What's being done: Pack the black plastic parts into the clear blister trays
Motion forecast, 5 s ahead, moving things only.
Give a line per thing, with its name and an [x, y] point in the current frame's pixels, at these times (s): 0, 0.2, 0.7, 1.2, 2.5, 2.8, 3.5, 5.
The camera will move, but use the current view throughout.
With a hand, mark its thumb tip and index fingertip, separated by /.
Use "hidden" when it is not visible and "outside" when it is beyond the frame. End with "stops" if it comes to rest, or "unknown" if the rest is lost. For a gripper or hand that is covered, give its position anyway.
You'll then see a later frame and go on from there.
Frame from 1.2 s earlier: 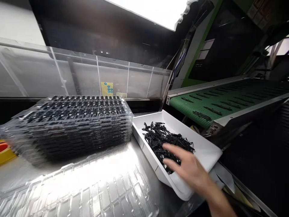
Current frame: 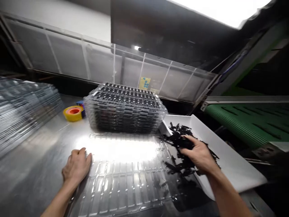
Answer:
bunch of black plastic parts: [182, 151] [126, 166] [120, 172] stops
black plastic strip: hidden hidden hidden hidden [88, 142] [90, 141] [89, 138] [93, 138]
black plastic strip: hidden hidden hidden hidden hidden [110, 139] [99, 146] [99, 146]
left hand: [89, 151]/[86, 151] [88, 153]/[86, 151] [88, 152]/[83, 150] outside [91, 140]/[92, 137] [91, 140]/[95, 136] [90, 140]/[95, 138] [93, 140]/[102, 138]
right hand: [177, 147]/[176, 139] [126, 163]/[127, 150] [154, 165]/[149, 159] [156, 177]/[151, 167] unknown

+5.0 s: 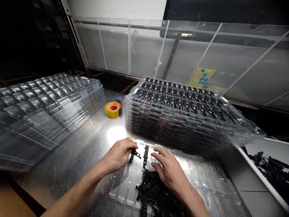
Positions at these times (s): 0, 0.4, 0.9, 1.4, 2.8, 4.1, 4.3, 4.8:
black plastic strip: hidden hidden hidden hidden hidden [203, 197] [205, 195] [205, 191]
left hand: [130, 150]/[140, 150] [140, 150]/[153, 147] [152, 158]/[156, 157] [149, 155]/[150, 151] [158, 172]/[164, 170] [170, 203]/[170, 199] [188, 191]/[183, 177] [189, 181]/[198, 168]
right hand: [155, 161]/[150, 157] [162, 174]/[159, 175] [169, 171]/[169, 175] [174, 164]/[167, 163] [203, 183]/[194, 179] [212, 198]/[212, 204] [219, 204]/[215, 209] [211, 198]/[205, 193]

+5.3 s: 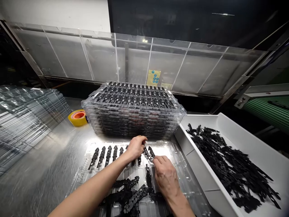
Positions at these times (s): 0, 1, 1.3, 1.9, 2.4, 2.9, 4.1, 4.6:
bunch of black plastic parts: [127, 195] [127, 195] [127, 195] [127, 195] [127, 195] [127, 195] [132, 209] outside
black plastic strip: hidden hidden [146, 170] [161, 153] [162, 148] [157, 152] [155, 153] [155, 153]
black plastic strip: hidden hidden hidden hidden hidden hidden [165, 191] [167, 167]
left hand: [142, 146]/[148, 141] [142, 148]/[145, 150] [145, 150]/[145, 150] [154, 150]/[157, 145] [152, 151]/[154, 150] [150, 155]/[152, 151] [133, 203]/[136, 196] [123, 179]/[126, 177]
right hand: [160, 163]/[152, 166] [150, 168]/[146, 168] [149, 178]/[150, 182] [166, 156]/[165, 158] [161, 145]/[158, 140] [157, 147]/[153, 142] [164, 190]/[163, 192] [173, 169]/[172, 164]

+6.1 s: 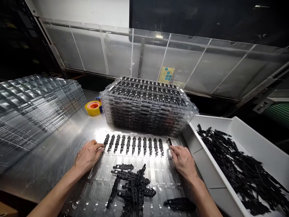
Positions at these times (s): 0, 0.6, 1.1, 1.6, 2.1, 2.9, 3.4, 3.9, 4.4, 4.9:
black plastic strip: hidden hidden hidden hidden [140, 176] [167, 146] [169, 148] stops
black plastic strip: hidden hidden hidden hidden [124, 165] [124, 165] [124, 165] [124, 165] [128, 163] [88, 161]
left hand: [103, 147]/[103, 147] [101, 149]/[102, 145] [123, 176]/[128, 176] [131, 181]/[133, 184] [105, 148]/[109, 145] [113, 143]/[114, 146] [165, 161]/[175, 149] [119, 160]/[124, 160] [118, 164]/[124, 165] [84, 158]/[92, 158]
right hand: [172, 150]/[170, 147] [173, 146]/[173, 144] [160, 162]/[159, 156] [143, 185]/[139, 174] [148, 193]/[142, 183] [168, 143]/[165, 141] [174, 157]/[169, 152] [181, 143]/[177, 139] [179, 145]/[177, 143] [140, 158]/[137, 163]

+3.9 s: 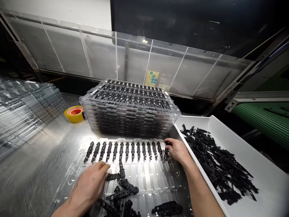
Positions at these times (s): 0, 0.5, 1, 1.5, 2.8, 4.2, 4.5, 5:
black plastic strip: [113, 177] [114, 174] [66, 179] [70, 178] [86, 174] [90, 176] stops
left hand: [105, 171]/[111, 170] [103, 176]/[111, 176] [60, 176]/[71, 174] [63, 179]/[71, 169] [83, 175]/[90, 168] [115, 193]/[124, 183] [118, 199]/[126, 184] [97, 188]/[104, 185]
right hand: [168, 145]/[164, 141] [166, 147]/[164, 145] [128, 165]/[125, 171] [90, 174]/[91, 163] [99, 179]/[100, 173] [127, 188]/[120, 187] [125, 188]/[119, 188] [131, 197]/[127, 196]

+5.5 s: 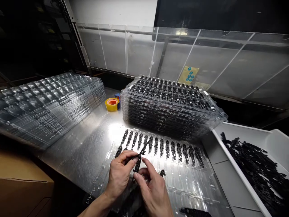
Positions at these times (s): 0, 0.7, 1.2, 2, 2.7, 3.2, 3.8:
left hand: [137, 158]/[137, 155] [129, 172]/[136, 167] [133, 172]/[140, 173] [145, 170]/[150, 173] [153, 202]/[156, 195] [150, 176]/[154, 171] [149, 168]/[151, 163]
right hand: [139, 173]/[142, 160] [146, 164]/[143, 158] [145, 163]/[138, 158] [167, 177]/[162, 172] [170, 179]/[165, 177] [184, 175]/[180, 178] [168, 165]/[163, 160]

